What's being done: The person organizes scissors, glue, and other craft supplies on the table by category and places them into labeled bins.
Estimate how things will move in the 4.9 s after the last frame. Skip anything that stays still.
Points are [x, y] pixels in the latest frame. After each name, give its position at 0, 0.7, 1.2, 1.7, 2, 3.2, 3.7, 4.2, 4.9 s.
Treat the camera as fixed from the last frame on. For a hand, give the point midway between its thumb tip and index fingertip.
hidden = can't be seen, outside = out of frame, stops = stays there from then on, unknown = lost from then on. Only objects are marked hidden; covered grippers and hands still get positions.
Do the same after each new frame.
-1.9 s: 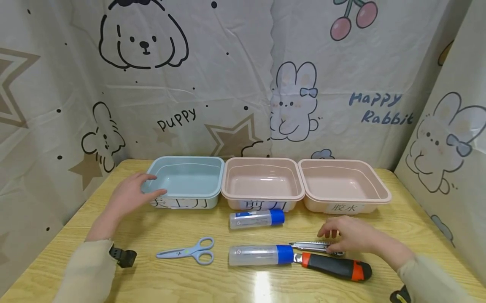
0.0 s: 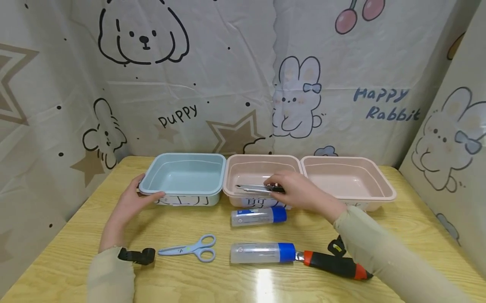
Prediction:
slim silver and black utility knife: [260, 189] [216, 176] [197, 172] [196, 180] [198, 184] [194, 190] stops
right hand: [265, 189] [222, 177] [203, 173] [201, 178] [202, 180] [230, 180] [257, 192] [285, 221] [325, 264]

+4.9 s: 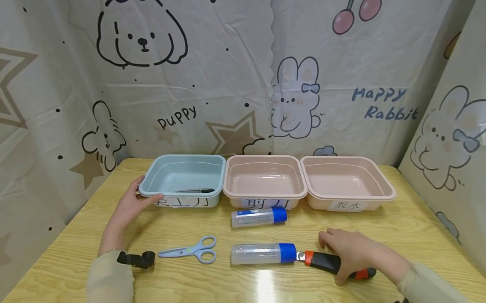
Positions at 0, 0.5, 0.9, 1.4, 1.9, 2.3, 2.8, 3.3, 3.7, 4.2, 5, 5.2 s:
black and orange utility knife: [336, 263] [335, 264] [334, 247] [309, 220] [285, 204] [265, 192] [242, 186] [228, 182] [217, 180] [208, 180] [198, 178] [195, 180]
right hand: [326, 264] [339, 267] [335, 248] [308, 222] [285, 207] [268, 193] [246, 188] [233, 185] [224, 182] [213, 179] [201, 179] [199, 181]

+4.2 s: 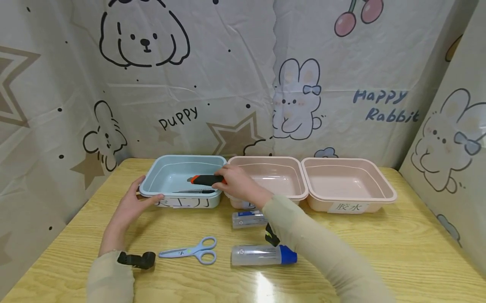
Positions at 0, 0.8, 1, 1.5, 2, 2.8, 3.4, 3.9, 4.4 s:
black and orange utility knife: [209, 180] [199, 179] [196, 180] [195, 185] stops
right hand: [214, 180] [202, 179] [200, 182] [199, 180] [203, 180] [228, 185] [260, 187] [292, 186] [326, 182]

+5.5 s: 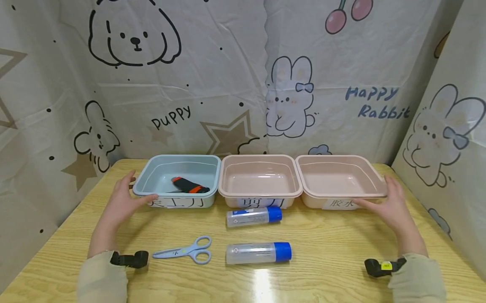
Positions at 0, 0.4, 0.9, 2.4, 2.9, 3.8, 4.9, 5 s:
light blue scissors: [186, 251] [186, 251] [186, 251] [200, 230] [230, 203] [263, 183] [258, 188] [258, 188]
left hand: [147, 181] [159, 178] [184, 198] [204, 229] [232, 203] [265, 182] stops

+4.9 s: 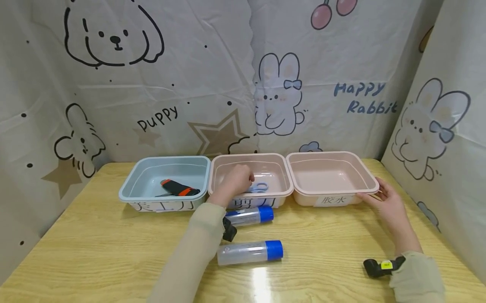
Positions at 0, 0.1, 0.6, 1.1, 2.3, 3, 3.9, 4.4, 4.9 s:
large clear glue bottle with blue cap: [251, 252] [251, 252] [251, 252] [251, 252] [249, 245] [270, 225] [302, 187] [314, 177] [324, 175]
left hand: [251, 181] [253, 181] [252, 188] [252, 217] [241, 243] [260, 224] [289, 188] [300, 176] [311, 174]

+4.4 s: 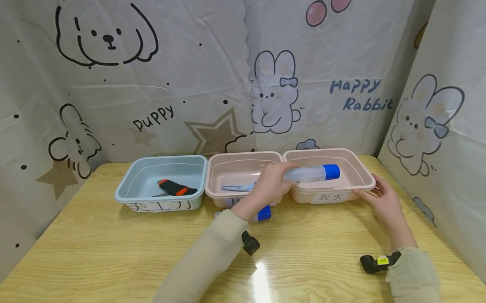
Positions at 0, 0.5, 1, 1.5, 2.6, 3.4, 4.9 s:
large clear glue bottle with blue cap: [311, 174] [321, 172] [318, 179] [320, 183] stops
smaller glue bottle with blue cap and label: [246, 216] [246, 216] [246, 216] [246, 216] [246, 216] [248, 215] [282, 216]
left hand: [296, 174] [308, 172] [310, 174] [310, 176] [271, 200] [248, 215] [275, 214]

